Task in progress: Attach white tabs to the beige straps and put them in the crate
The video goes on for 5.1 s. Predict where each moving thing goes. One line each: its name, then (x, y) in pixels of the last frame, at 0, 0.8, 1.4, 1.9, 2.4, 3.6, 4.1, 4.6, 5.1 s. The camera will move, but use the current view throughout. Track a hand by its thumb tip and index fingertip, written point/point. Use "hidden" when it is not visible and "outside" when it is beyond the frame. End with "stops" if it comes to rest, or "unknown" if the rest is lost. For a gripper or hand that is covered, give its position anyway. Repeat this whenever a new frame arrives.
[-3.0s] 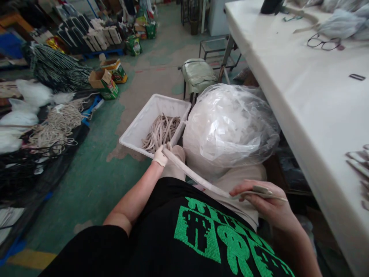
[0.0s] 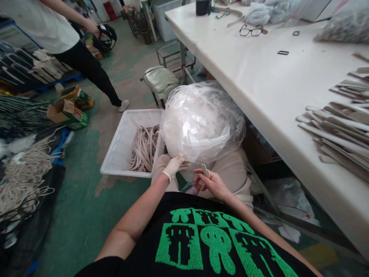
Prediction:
beige strap: (206, 172) (184, 171) (184, 164) (182, 157) (179, 157) (174, 170) (171, 178) (169, 177) (173, 179)
white tab strip: (189, 164) (166, 171) (166, 161) (168, 168) (168, 170) (154, 172) (151, 173) (154, 171) (147, 171)
left hand: (187, 156)/(188, 158) (161, 172)/(164, 177) (158, 158)/(172, 159) (167, 182)/(175, 176) (167, 181)/(168, 179) (162, 171)/(166, 167) (158, 168)/(159, 171) (161, 170)/(167, 171) (152, 168)/(155, 167)
right hand: (196, 174)/(192, 173) (176, 178)/(170, 171) (170, 171)/(180, 176) (172, 163)/(178, 165) (170, 164)/(173, 166) (162, 177)/(168, 179) (162, 189)/(168, 191) (158, 190)/(163, 193) (178, 186)/(182, 194)

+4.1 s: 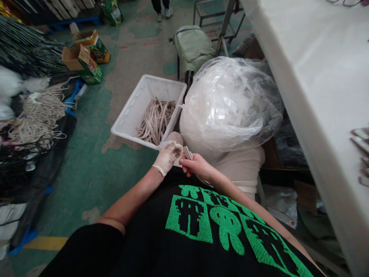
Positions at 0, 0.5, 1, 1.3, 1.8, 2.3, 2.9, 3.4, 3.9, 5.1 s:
beige strap: (189, 155) (185, 153) (187, 156) (185, 157) (187, 158) (190, 159) (192, 159) (202, 164) (208, 165) (211, 162)
white tab strip: (168, 144) (172, 143) (163, 142) (166, 148) (166, 142) (152, 153) (159, 151) (166, 147) (168, 144) hidden
left hand: (177, 141)/(176, 145) (180, 144)/(184, 147) (169, 140)/(171, 139) (175, 145)/(179, 145) (182, 154)/(183, 155) (177, 151)/(180, 152) (186, 155)/(190, 155) (189, 154)/(193, 153) (190, 151)/(196, 150) (218, 165)/(224, 169)
right hand: (177, 162)/(182, 165) (174, 162)/(176, 165) (192, 164)/(194, 171) (187, 161)/(191, 170) (187, 161)/(190, 171) (193, 159)/(200, 169) (195, 160)/(202, 170) (208, 167)/(214, 176) (222, 173)/(227, 183) (250, 180)/(246, 173)

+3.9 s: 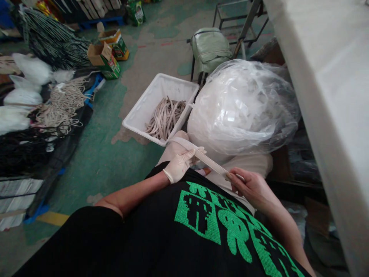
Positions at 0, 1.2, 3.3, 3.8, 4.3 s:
beige strap: (212, 164) (216, 161) (223, 152) (227, 151) (166, 115)
left hand: (196, 148)/(202, 148) (223, 164)/(229, 170) (230, 155)/(229, 152) (210, 154)/(209, 164) (152, 81)/(149, 82)
right hand: (226, 174)/(230, 185) (254, 184)/(251, 176) (237, 142)/(227, 141) (258, 141)/(251, 135) (197, 147)/(191, 142)

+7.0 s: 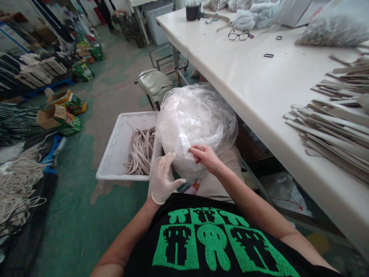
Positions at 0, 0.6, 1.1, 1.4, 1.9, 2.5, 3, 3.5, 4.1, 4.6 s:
beige strap: hidden (203, 129) (211, 135) (210, 137) (206, 149) (202, 176) (198, 168) (195, 159) (190, 179) (190, 177)
white tab strip: (186, 148) (184, 148) (187, 141) (185, 152) (176, 166) (185, 172) (186, 171) (183, 169) (173, 164) (176, 166)
left hand: (186, 180)/(175, 156) (189, 168)/(189, 166) (183, 173)/(185, 171) (186, 183)/(187, 182) (180, 176)/(182, 176) (188, 174)/(189, 172) (199, 181)/(198, 177) (191, 172)/(190, 171) (178, 162)/(178, 163) (184, 165)/(184, 165)
right hand: (188, 149)/(188, 154) (187, 126)/(188, 130) (195, 103)/(195, 104) (194, 102)/(196, 104) (202, 122)/(199, 124) (196, 151)/(190, 154) (176, 159)/(168, 164) (195, 157)/(191, 161) (195, 181)/(203, 191) (191, 176)/(196, 184)

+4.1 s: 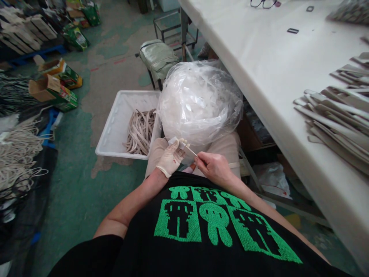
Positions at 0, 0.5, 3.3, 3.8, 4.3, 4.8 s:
beige strap: (192, 152) (191, 152) hidden (133, 154) (152, 159) (161, 158)
white tab strip: (174, 141) (177, 144) hidden (97, 156) (131, 153) (139, 153)
right hand: (195, 158)/(202, 167) (191, 154)/(195, 162) (182, 109)/(180, 105) (141, 155)/(140, 156) (162, 163)/(153, 154) (167, 164)/(158, 152)

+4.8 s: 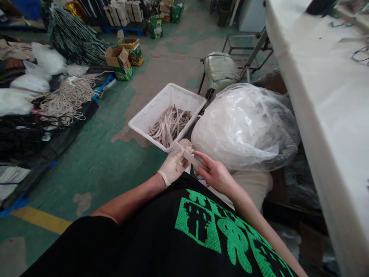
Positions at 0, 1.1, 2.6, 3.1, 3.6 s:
beige strap: (194, 160) (208, 165) (226, 161) (233, 161) (183, 122)
left hand: (182, 149)/(187, 147) (202, 158)/(208, 159) (227, 163)/(230, 153) (213, 158)/(211, 163) unknown
right hand: (199, 168)/(194, 153) (219, 174)/(212, 172) (239, 149)/(226, 148) (268, 149)/(258, 146) (205, 161)/(200, 151)

